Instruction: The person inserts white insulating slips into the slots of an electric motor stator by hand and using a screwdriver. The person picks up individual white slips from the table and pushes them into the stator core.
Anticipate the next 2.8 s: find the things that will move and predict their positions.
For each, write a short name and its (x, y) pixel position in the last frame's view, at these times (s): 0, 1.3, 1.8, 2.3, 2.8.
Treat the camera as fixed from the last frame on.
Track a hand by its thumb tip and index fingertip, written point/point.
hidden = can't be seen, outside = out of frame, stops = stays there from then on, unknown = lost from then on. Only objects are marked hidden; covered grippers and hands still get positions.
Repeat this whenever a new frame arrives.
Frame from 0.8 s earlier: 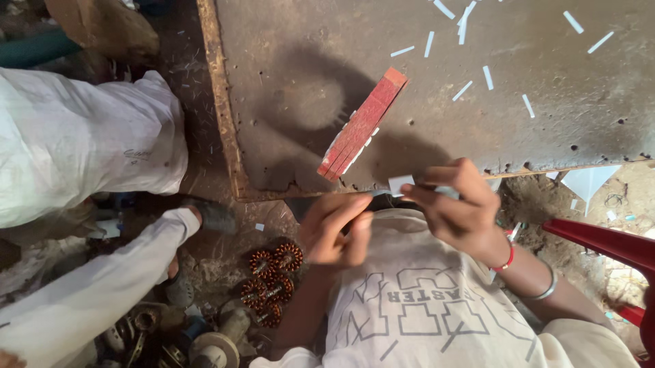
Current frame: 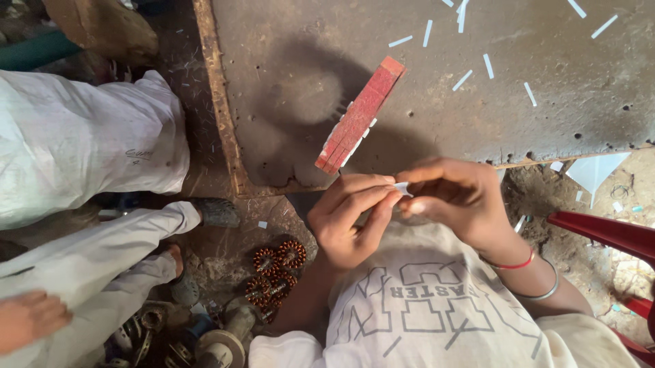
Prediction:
white insulating slip: hidden hidden outside (406, 192) (428, 198)
left hand: (399, 196)/(392, 186) (347, 92)/(361, 83) (320, 88)/(325, 73) (394, 203)/(390, 190) (420, 213)/(421, 197)
right hand: (417, 199)/(410, 181) (387, 96)/(400, 92) (415, 50)/(418, 22) (427, 189)/(417, 184) (440, 194)/(435, 186)

